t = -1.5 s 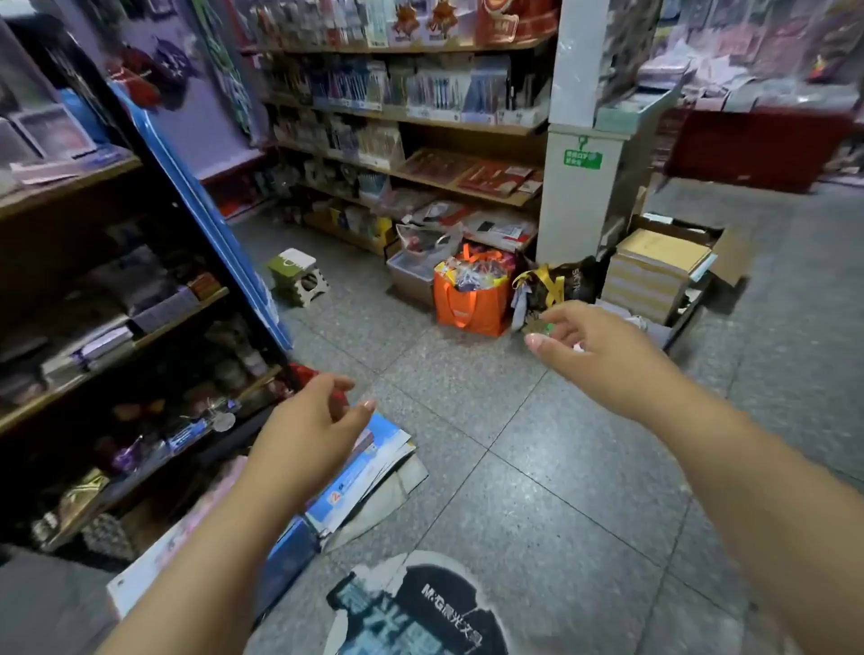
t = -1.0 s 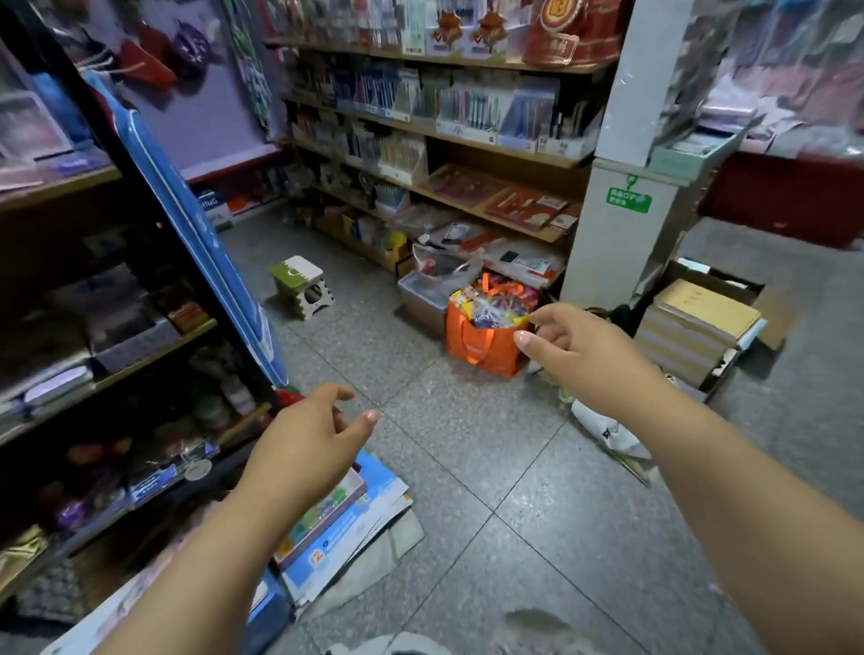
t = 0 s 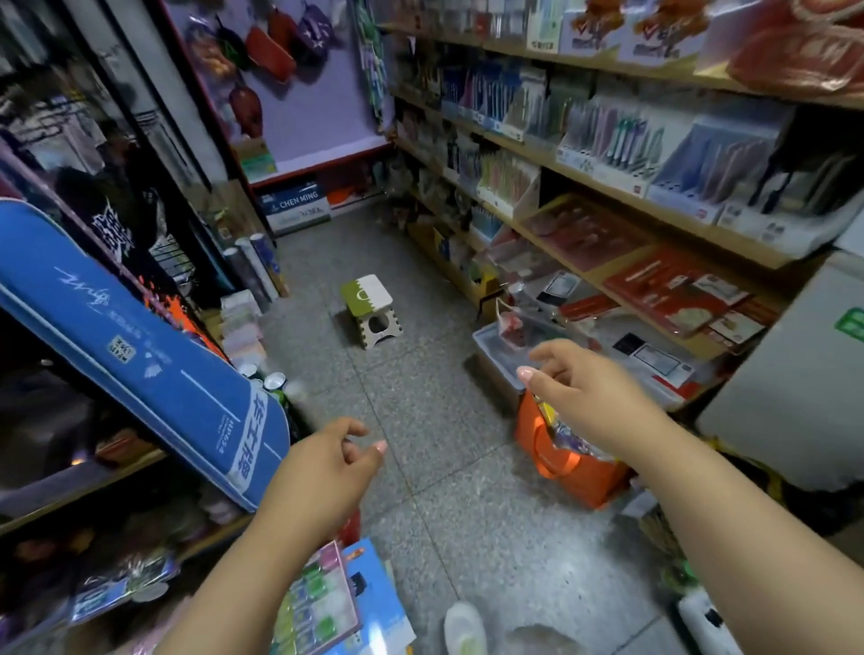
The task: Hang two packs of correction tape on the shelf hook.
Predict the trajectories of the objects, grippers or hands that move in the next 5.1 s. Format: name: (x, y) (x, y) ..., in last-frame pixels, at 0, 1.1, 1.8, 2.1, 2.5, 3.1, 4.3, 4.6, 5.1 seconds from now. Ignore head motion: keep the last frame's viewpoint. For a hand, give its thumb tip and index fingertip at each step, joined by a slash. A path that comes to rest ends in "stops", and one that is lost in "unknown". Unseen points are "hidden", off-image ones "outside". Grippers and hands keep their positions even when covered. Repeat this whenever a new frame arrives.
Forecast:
left hand: (382, 436)/(372, 430) (317, 195)/(309, 200) (243, 182)/(238, 185) (212, 174)/(208, 183) (183, 170)/(176, 178) (152, 177)/(151, 180) (178, 211)/(173, 217) (221, 254)/(219, 263) (265, 320)/(262, 324)
right hand: (517, 362)/(522, 348) (370, 147)/(374, 153) (281, 136)/(287, 142) (245, 135)/(251, 142) (207, 133)/(213, 140) (165, 139)/(170, 145) (150, 174)/(127, 184) (171, 235)/(157, 246) (224, 306)/(211, 317)

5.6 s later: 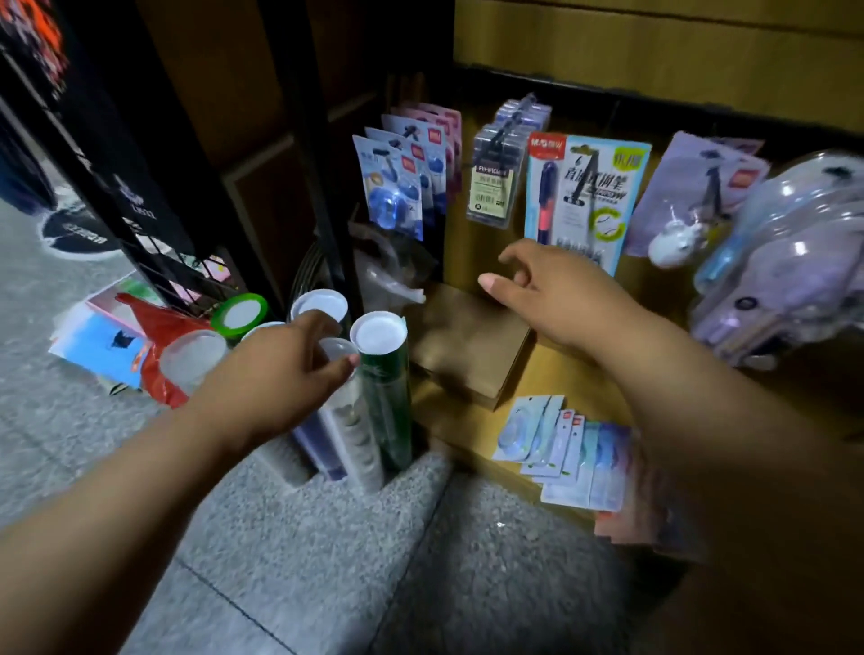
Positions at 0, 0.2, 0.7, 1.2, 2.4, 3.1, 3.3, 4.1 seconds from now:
light blue correction tape pack: (518, 428) (518, 428) (518, 428) (518, 428) (521, 425) (494, 446) (490, 443) (479, 433)
left hand: (361, 349)/(344, 327) (389, 360)/(368, 335) (439, 467)/(405, 432) (462, 468)/(437, 451) (485, 432)/(472, 434) (500, 439)/(502, 443) (496, 432)/(498, 437) (489, 407)/(504, 418)
right hand: (481, 271)/(499, 248) (503, 287)/(521, 266) (609, 393)/(631, 407) (568, 411)/(587, 410) (545, 397)/(544, 403) (562, 388)/(564, 405) (553, 388)/(557, 398) (554, 388)/(578, 407)

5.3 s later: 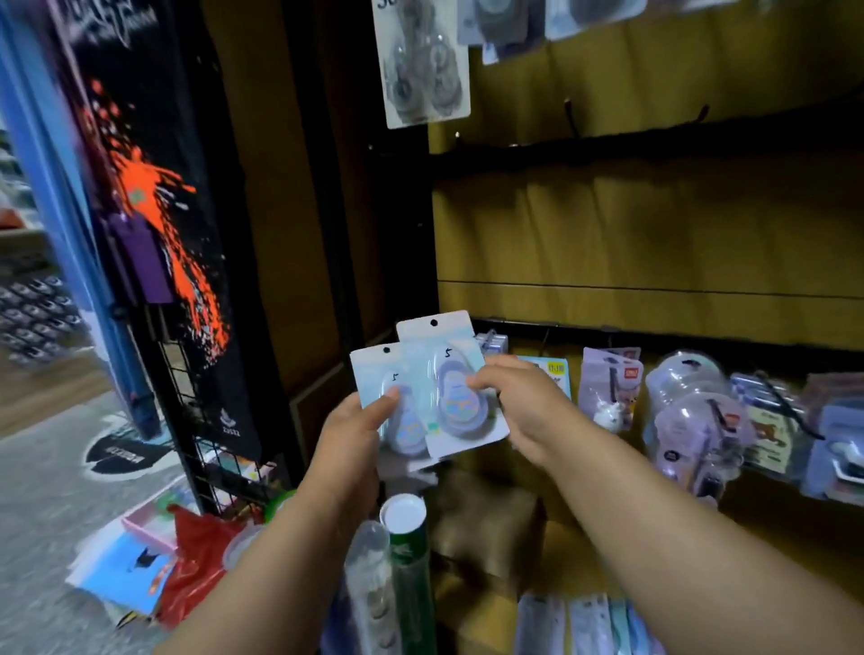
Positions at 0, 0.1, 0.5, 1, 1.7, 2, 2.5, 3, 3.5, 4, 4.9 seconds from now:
light blue correction tape pack: (397, 409) (386, 382) (358, 318) (342, 322) (371, 198) (379, 205) (399, 204) stops
light blue correction tape pack: (452, 384) (436, 334) (384, 189) (386, 200) (408, 151) hidden hidden hidden hidden hidden hidden
left hand: (399, 391)/(410, 383) (381, 363)/(386, 361) (344, 296)/(350, 294) (329, 299)/(336, 297) (355, 177)/(342, 169) (360, 178)/(338, 170) (365, 214)/(374, 223) (380, 258)/(376, 262) (440, 440)/(435, 457) (461, 567)/(458, 591) (474, 631)/(474, 644)
right hand: (464, 383)/(468, 382) (449, 338)/(448, 334) (396, 198)/(412, 156) (391, 200)/(397, 176) (365, 214)/(385, 165) (367, 213)/(384, 178) (388, 230)/(409, 183) (411, 262)/(433, 216) (464, 431)/(472, 417) (537, 564)/(552, 564) (509, 630)/(545, 603)

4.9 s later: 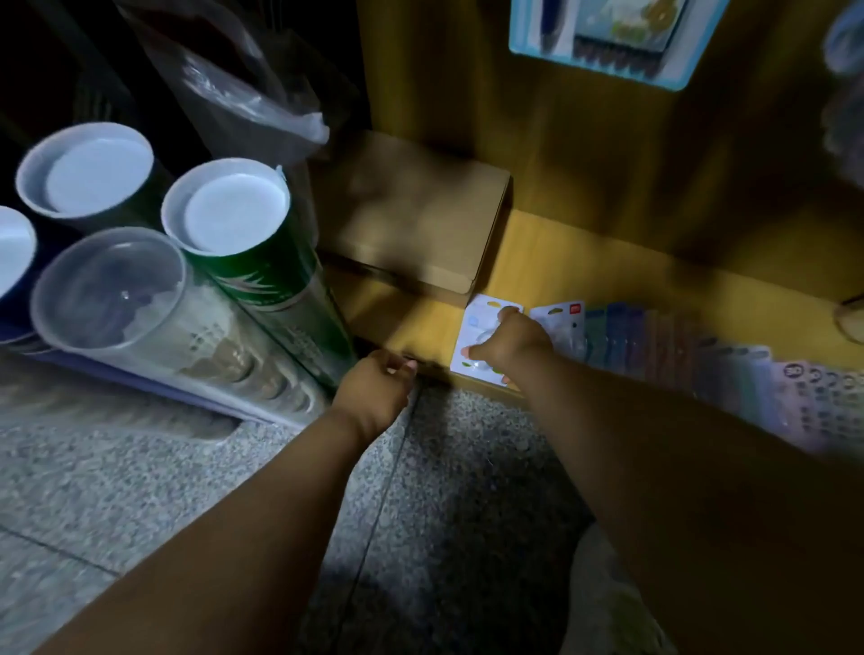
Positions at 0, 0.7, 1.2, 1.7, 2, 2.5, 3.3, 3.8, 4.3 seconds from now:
white correction tape pack with red logo: (483, 339) (474, 368) (469, 370) (461, 363) (440, 368) (413, 378) (438, 290) hidden hidden
white correction tape pack with red logo: (560, 328) (560, 328) (553, 351) (511, 347) (503, 347) (492, 350) (533, 314) hidden hidden
left hand: (411, 362)/(410, 374) (434, 362)/(436, 384) (455, 370)/(450, 365) (448, 369)/(445, 360) (426, 373)/(425, 368) (398, 380)/(404, 371) (474, 331)/(458, 302) unknown
right hand: (456, 351)/(502, 318) (451, 397)/(482, 343) (562, 294)/(575, 313) (562, 307)/(571, 319) (480, 356)/(508, 319) (477, 380)/(495, 331) (521, 310)/(569, 276) outside unknown

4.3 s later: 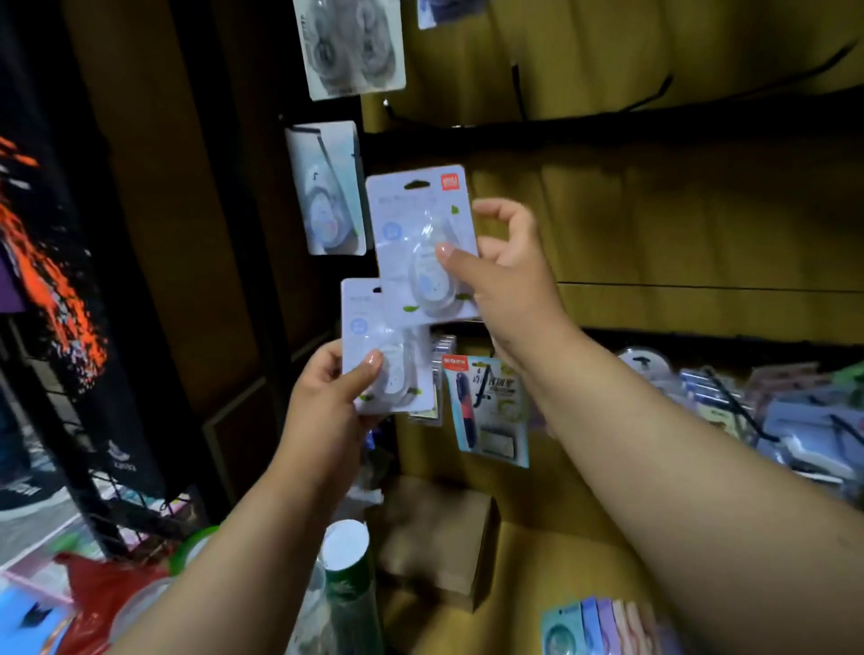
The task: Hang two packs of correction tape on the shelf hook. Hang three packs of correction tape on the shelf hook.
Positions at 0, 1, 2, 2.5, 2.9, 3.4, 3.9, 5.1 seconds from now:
white correction tape pack with red logo: (386, 347) (326, 268) (397, 172) (407, 174) (411, 186) stops
white correction tape pack with red logo: (425, 246) (405, 169) hidden hidden hidden hidden hidden hidden
green correction tape pack: (562, 632) (562, 632) (562, 632) (562, 632) (562, 632) (562, 632) (562, 632) (550, 652)
left hand: (379, 354)/(382, 343) (315, 272)/(306, 256) (384, 174)/(350, 139) (387, 150)/(388, 156) (379, 205)/(372, 194) (454, 451)/(443, 441) (503, 592)/(485, 581) outside
right hand: (434, 247)/(470, 210) (410, 167)/(428, 145) (403, 178)/(422, 145) (416, 188)/(426, 141) (428, 235)/(448, 189) (479, 434)/(488, 426) (592, 574)/(621, 607) outside

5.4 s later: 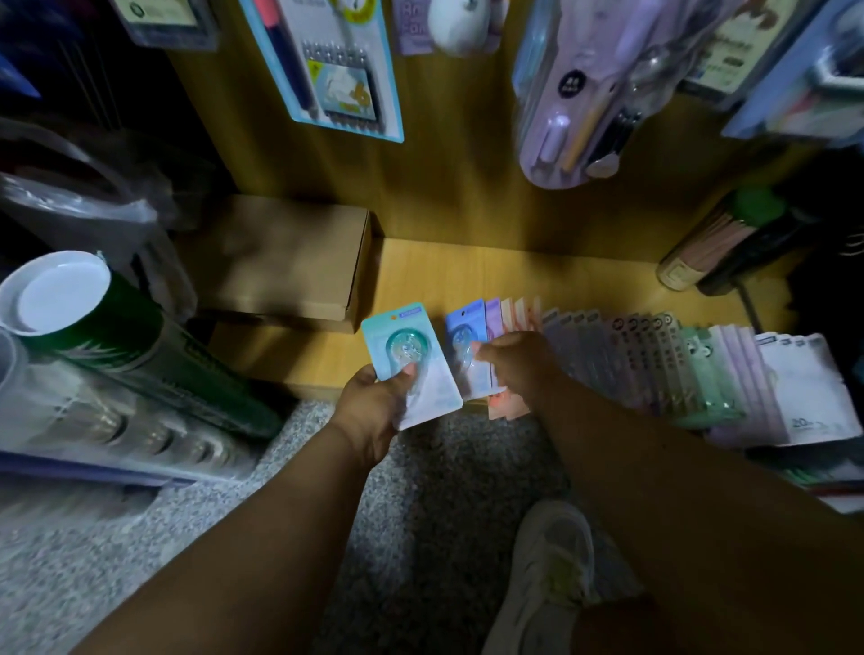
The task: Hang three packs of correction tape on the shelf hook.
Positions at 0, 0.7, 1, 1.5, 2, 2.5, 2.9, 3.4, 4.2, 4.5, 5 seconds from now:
green correction tape pack: (412, 365) (380, 380) (365, 370) (363, 346) (349, 357) (316, 336) (310, 309) (214, 222) hidden hidden hidden
blue correction tape pack: (471, 350) (466, 352) (431, 331) (416, 358) (400, 371) (360, 334) (356, 296) (336, 198) hidden hidden hidden
purple correction tape pack: (495, 320) (495, 320) (495, 320) (495, 320) (476, 340) (429, 325) (435, 322) (468, 241) hidden hidden hidden
left hand: (420, 366)/(411, 369) (384, 384)/(386, 374) (369, 370)/(372, 359) (408, 358)/(412, 348) (392, 369)/(392, 360) (377, 348)/(373, 332) (393, 342)/(388, 308) (481, 398)/(407, 216) unknown
right hand: (469, 347)/(481, 370) (476, 355)/(504, 354) (463, 351)/(466, 356) (512, 343)/(517, 350) (494, 348)/(497, 353) (468, 341)/(475, 352) (446, 335)/(454, 338) (466, 304)/(479, 259) unknown

